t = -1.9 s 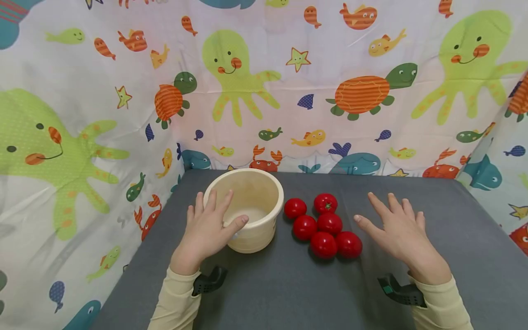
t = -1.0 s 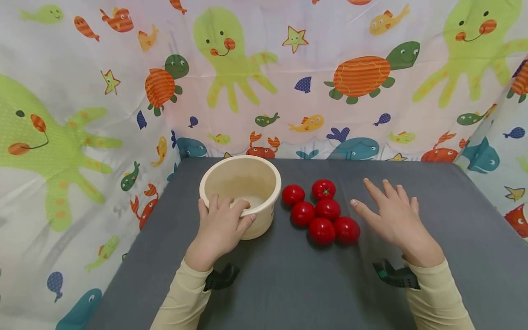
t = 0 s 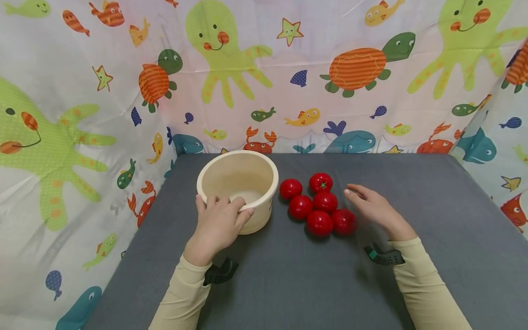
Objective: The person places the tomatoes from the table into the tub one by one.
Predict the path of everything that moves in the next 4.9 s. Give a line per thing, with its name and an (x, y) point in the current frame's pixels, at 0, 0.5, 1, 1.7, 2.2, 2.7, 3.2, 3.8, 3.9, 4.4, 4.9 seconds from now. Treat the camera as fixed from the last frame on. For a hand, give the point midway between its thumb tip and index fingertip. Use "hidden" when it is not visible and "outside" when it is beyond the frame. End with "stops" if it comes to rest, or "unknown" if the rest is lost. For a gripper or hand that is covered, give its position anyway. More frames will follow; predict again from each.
red tomato: (344, 222) (344, 222) (345, 222) (346, 221) (348, 218) (348, 209) (337, 181) (277, 159) (268, 162) (249, 173) (244, 181)
right hand: (346, 189) (337, 204) (337, 210) (339, 211) (343, 208) (344, 199) (333, 172) (275, 150) (266, 153) (245, 165) (240, 176)

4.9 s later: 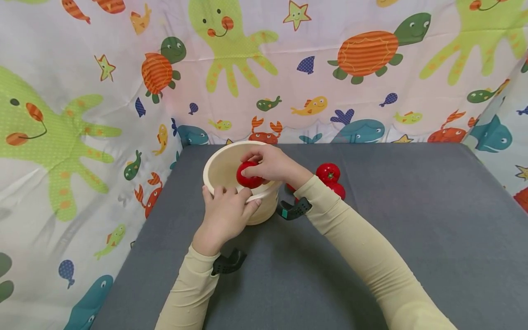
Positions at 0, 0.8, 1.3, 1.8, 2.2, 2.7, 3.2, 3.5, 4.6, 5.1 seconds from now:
right hand: (246, 168) (247, 170) (255, 161) (322, 142) (357, 152) (366, 173) (363, 180) (356, 183) (335, 183) (334, 184)

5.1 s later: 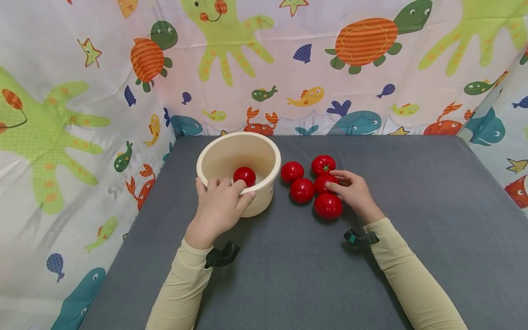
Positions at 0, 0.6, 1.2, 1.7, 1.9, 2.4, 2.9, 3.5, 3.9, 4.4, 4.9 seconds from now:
red tomato: (326, 184) (327, 184) (336, 177) (328, 154) (320, 144) (281, 131) (250, 144) (233, 175) hidden hidden hidden
right hand: (329, 177) (331, 176) (341, 167) (333, 145) (324, 134) (286, 121) (251, 136) (245, 147) (247, 149) (262, 141) (332, 132)

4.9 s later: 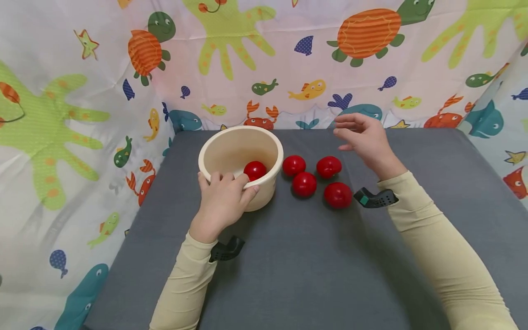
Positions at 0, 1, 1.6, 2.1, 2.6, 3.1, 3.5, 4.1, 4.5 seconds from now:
red tomato: (337, 195) (337, 195) (337, 195) (336, 193) (334, 195) (334, 196) (334, 195) (339, 189) (349, 161)
right hand: (335, 126) (362, 163) (350, 171) (338, 182) (335, 187) (335, 186) (336, 186) (341, 179) (349, 150)

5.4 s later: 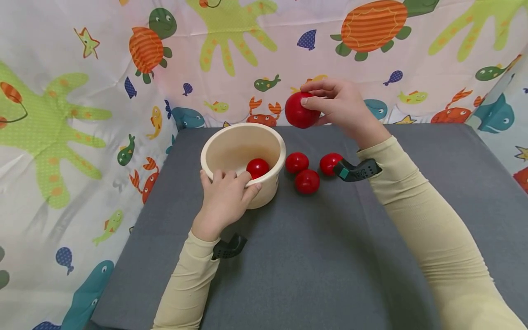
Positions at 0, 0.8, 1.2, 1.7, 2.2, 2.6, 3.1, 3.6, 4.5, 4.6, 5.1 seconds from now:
red tomato: (302, 110) (246, 140) (247, 152) (247, 156) (235, 172) stops
right hand: (302, 96) (245, 128) (245, 141) (245, 147) (248, 149) (248, 148) (270, 131) (317, 130) (349, 144) (349, 146) (342, 151)

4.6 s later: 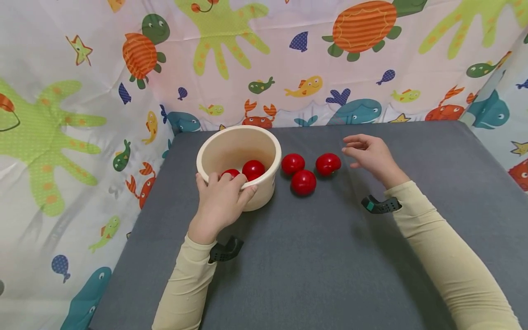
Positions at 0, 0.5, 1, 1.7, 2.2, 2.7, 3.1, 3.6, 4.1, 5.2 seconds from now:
red tomato with green stem: (328, 164) (328, 164) (327, 164) (325, 164) (326, 165) (327, 153) (318, 130) (287, 122) (246, 140) (234, 162)
right hand: (343, 145) (337, 151) (328, 156) (326, 156) (328, 156) (329, 144) (320, 121) (289, 113) (249, 132) (238, 152)

